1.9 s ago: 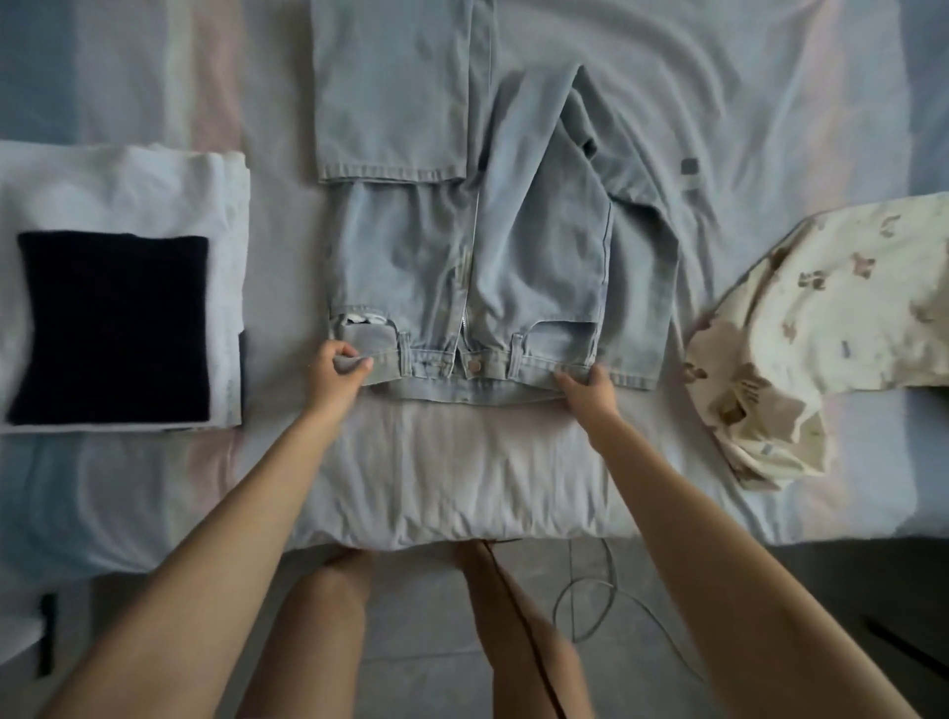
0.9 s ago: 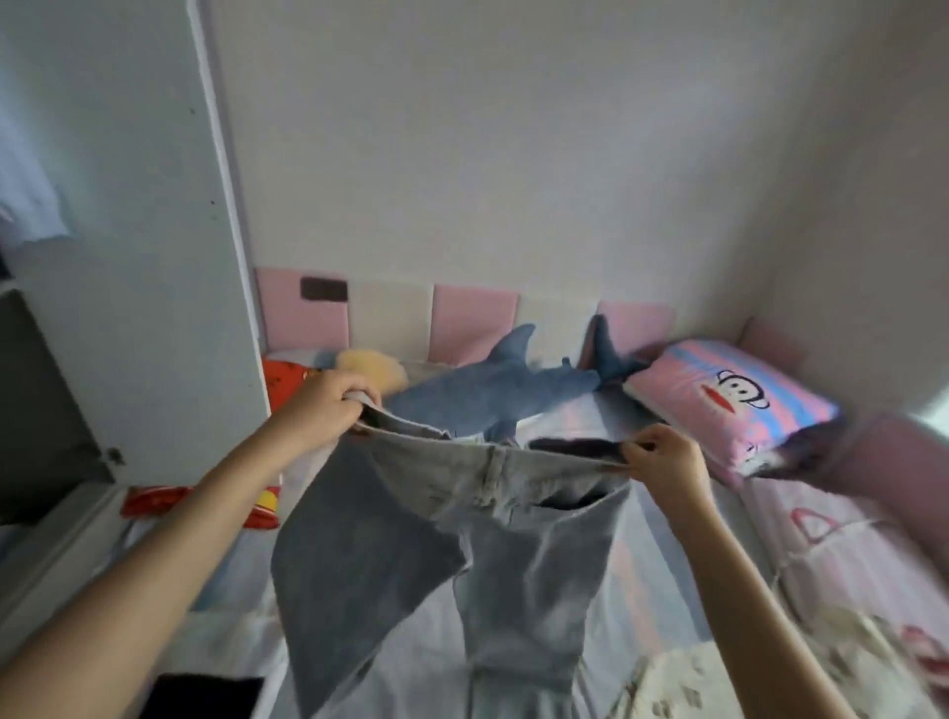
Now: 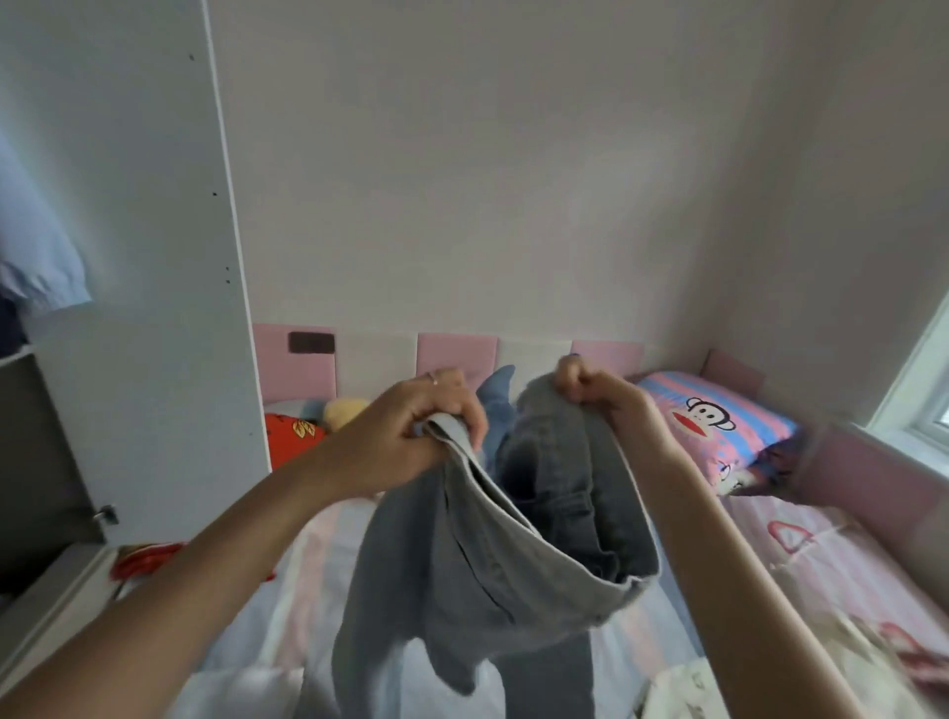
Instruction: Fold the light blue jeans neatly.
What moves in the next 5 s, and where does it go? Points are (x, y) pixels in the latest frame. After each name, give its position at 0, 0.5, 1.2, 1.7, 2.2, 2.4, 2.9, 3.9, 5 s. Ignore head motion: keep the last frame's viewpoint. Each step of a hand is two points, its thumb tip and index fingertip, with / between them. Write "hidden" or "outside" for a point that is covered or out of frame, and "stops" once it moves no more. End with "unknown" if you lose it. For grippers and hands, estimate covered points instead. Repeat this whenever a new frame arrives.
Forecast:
light blue jeans: (497, 578) outside outside outside (430, 577) (454, 552) (443, 595) (469, 333) outside
left hand: (470, 431)/(486, 448) (437, 542)/(457, 550) (343, 589)/(353, 573) (329, 529)/(307, 524) (365, 510)/(341, 468) (375, 446)/(369, 413) (381, 529)/(406, 505) (419, 336)/(417, 334) outside
right hand: (564, 393)/(569, 392) (455, 521)/(442, 497) (444, 648)/(445, 613) (455, 578)/(459, 578) (507, 364)/(511, 339) (530, 320)/(538, 299) (523, 449)/(526, 453) (501, 301)/(514, 290) outside

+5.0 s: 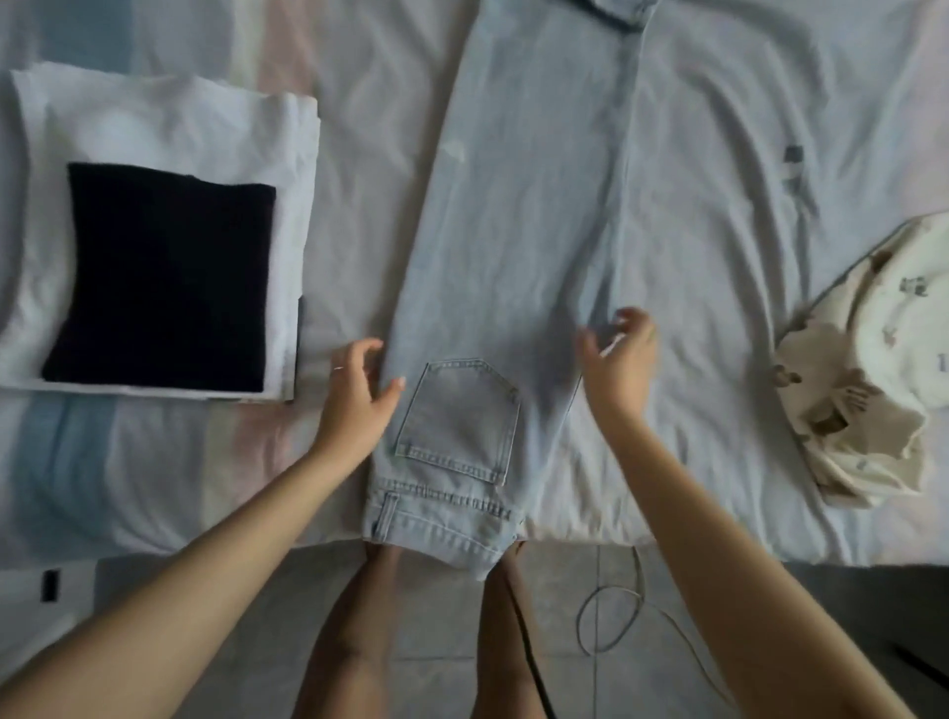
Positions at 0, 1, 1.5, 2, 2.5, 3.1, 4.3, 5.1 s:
light blue jeans: (507, 267) (539, 142) (549, 87) (546, 116) (550, 76) (525, 183) (506, 300) (549, 143)
left hand: (396, 384)/(382, 356) (510, 23)/outside (503, 33)/outside (503, 32)/outside (505, 27)/outside (493, 53)/outside (419, 488)/(370, 457) (477, 218)/(439, 220)
right hand: (585, 332)/(611, 321) (572, 28)/(594, 5) outside outside outside (551, 224)/(568, 183) (484, 497)/(515, 500) (584, 260)/(596, 267)

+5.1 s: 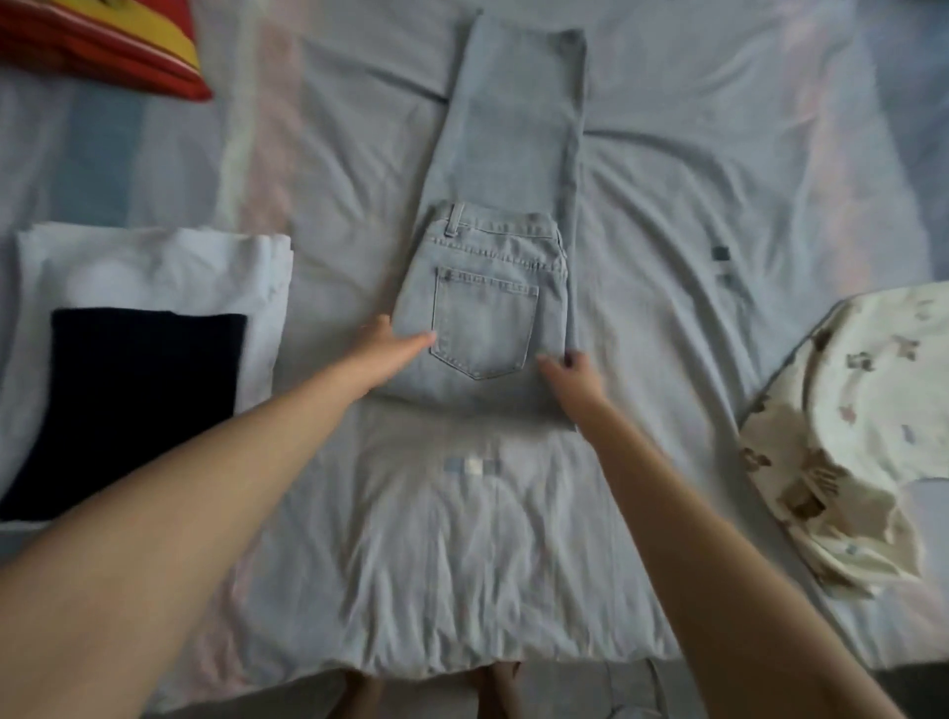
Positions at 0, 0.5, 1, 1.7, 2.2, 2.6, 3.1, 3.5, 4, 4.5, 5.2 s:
light blue jeans: (497, 259) (491, 266) (471, 436) (467, 455) (467, 455) (466, 467) (463, 579) (483, 423) (482, 399) (481, 396) (479, 406)
left hand: (434, 329)/(402, 331) (393, 360)/(373, 345) (358, 617)/(328, 610) (408, 509)/(402, 464) (371, 690)/(405, 571) (365, 620)/(396, 577) (294, 656)/(323, 654) (425, 347)/(405, 361) (417, 364)/(403, 351) (413, 457)/(394, 453) (411, 482)/(392, 463)
right hand: (539, 360)/(552, 365) (538, 380)/(562, 392) (501, 663)/(533, 646) (495, 519)/(523, 464) (500, 717)/(518, 607) (537, 660)/(505, 619) (633, 711)/(580, 706) (573, 366)/(562, 374) (564, 357)/(568, 357) (546, 424)/(555, 416) (524, 438)/(524, 437)

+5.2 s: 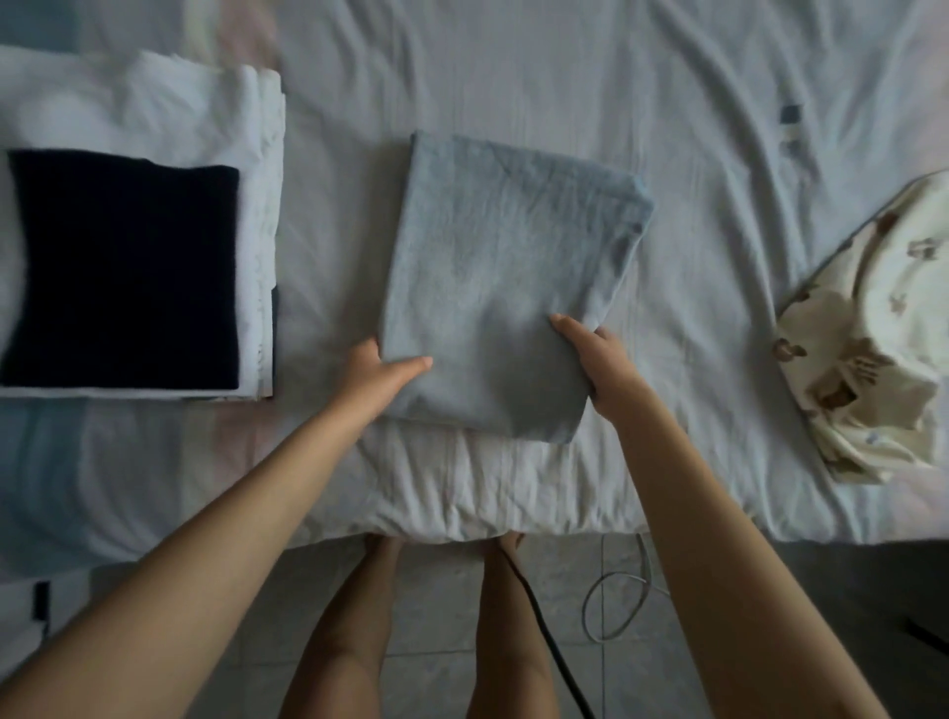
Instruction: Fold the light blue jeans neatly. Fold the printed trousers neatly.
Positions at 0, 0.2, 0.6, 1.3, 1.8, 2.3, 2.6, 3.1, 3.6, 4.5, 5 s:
light blue jeans: (501, 285) (469, 325) (76, 91) (114, 231) (101, 229) (112, 214) (115, 223) (67, 232) stops
cream printed trousers: (875, 326) (875, 326) (875, 326) (875, 326) (875, 326) (875, 326) (875, 326) (875, 326) (875, 326) outside hidden
left hand: (429, 362)/(408, 343) (372, 355)/(367, 308) outside (41, 356)/outside (35, 356)/outside (31, 350)/(10, 352) (1, 316)/outside (167, 293)/(51, 252) (415, 439)/(379, 342) (749, 343)/(662, 312) unknown
right hand: (552, 317)/(550, 318) (536, 317)/(521, 319) (157, 88)/(172, 100) (181, 256)/(207, 239) (184, 259)/(188, 239) (142, 97)/(160, 93) (121, 105)/(156, 29) (202, 166)/(223, 88) (529, 388)/(507, 335) (761, 428)/(752, 401) outside/(917, 502)

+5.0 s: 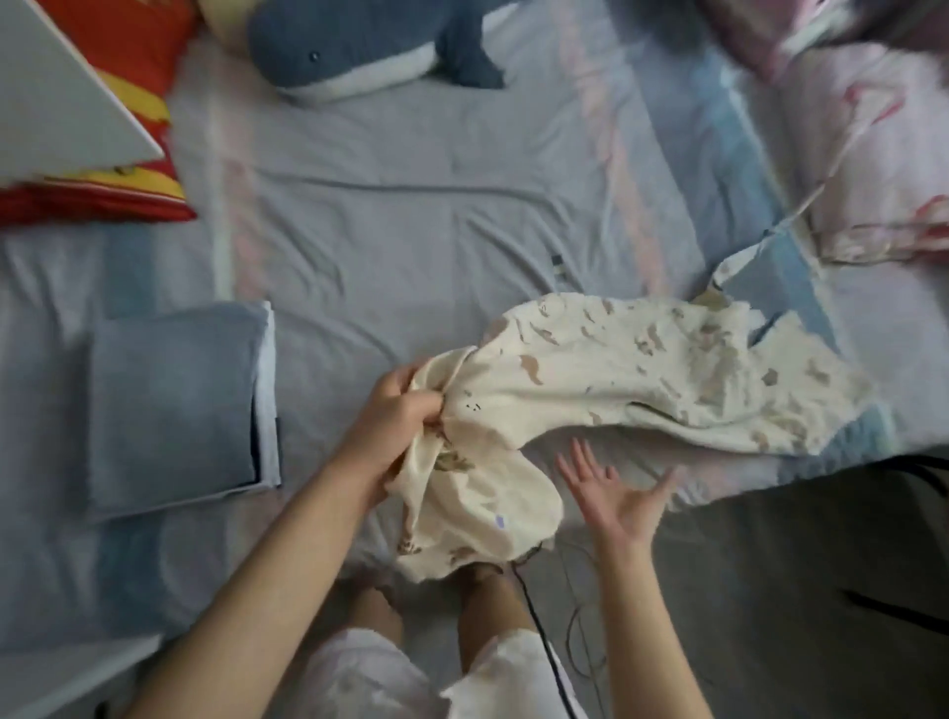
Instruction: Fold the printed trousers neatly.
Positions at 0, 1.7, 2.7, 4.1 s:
cream printed trousers: (623, 378) (18, 661) outside outside
right hand: (659, 444)/(593, 440) (460, 352)/(437, 364) (595, 319)/(601, 269) (626, 23)/(459, 98)

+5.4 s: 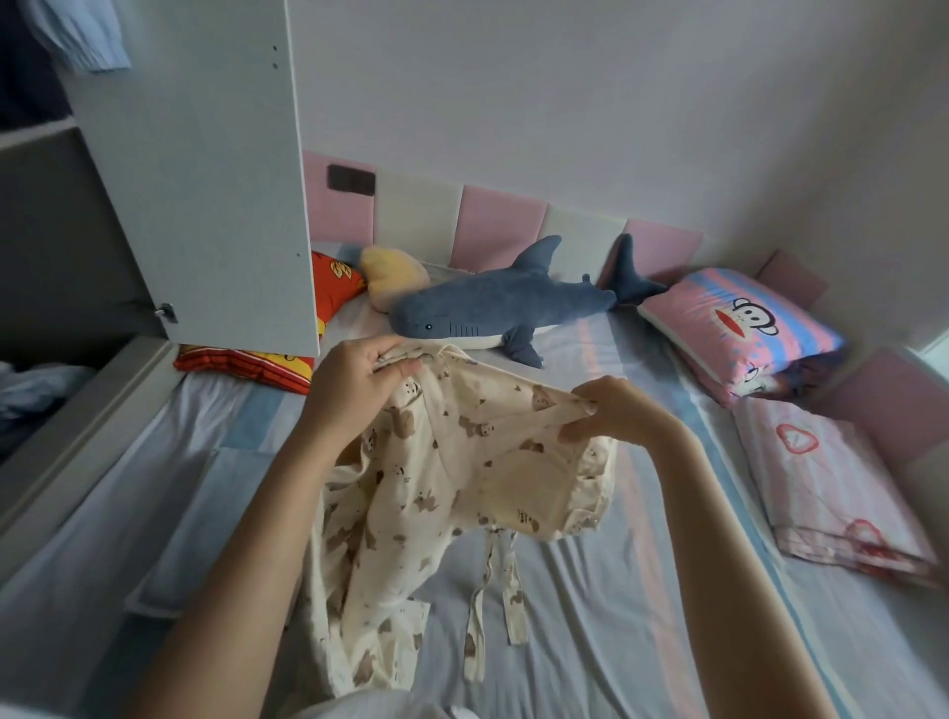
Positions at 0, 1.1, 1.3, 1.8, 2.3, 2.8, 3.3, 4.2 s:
cream printed trousers: (423, 497) (490, 624) (510, 621) (544, 617) (490, 605) (464, 561) (457, 580) (477, 508)
left hand: (418, 357)/(417, 343) (483, 548)/(465, 536) (508, 550)/(476, 510) (500, 524)/(489, 507) (436, 490)/(425, 461) (400, 410)/(417, 374) (366, 426)/(389, 388) (433, 353)/(414, 358)
right hand: (560, 439)/(568, 425) (590, 530)/(580, 520) (635, 511)/(630, 508) (750, 510)/(763, 513) (659, 530)/(649, 513) (615, 501)/(620, 486) (618, 495)/(608, 469) (630, 429)/(641, 429)

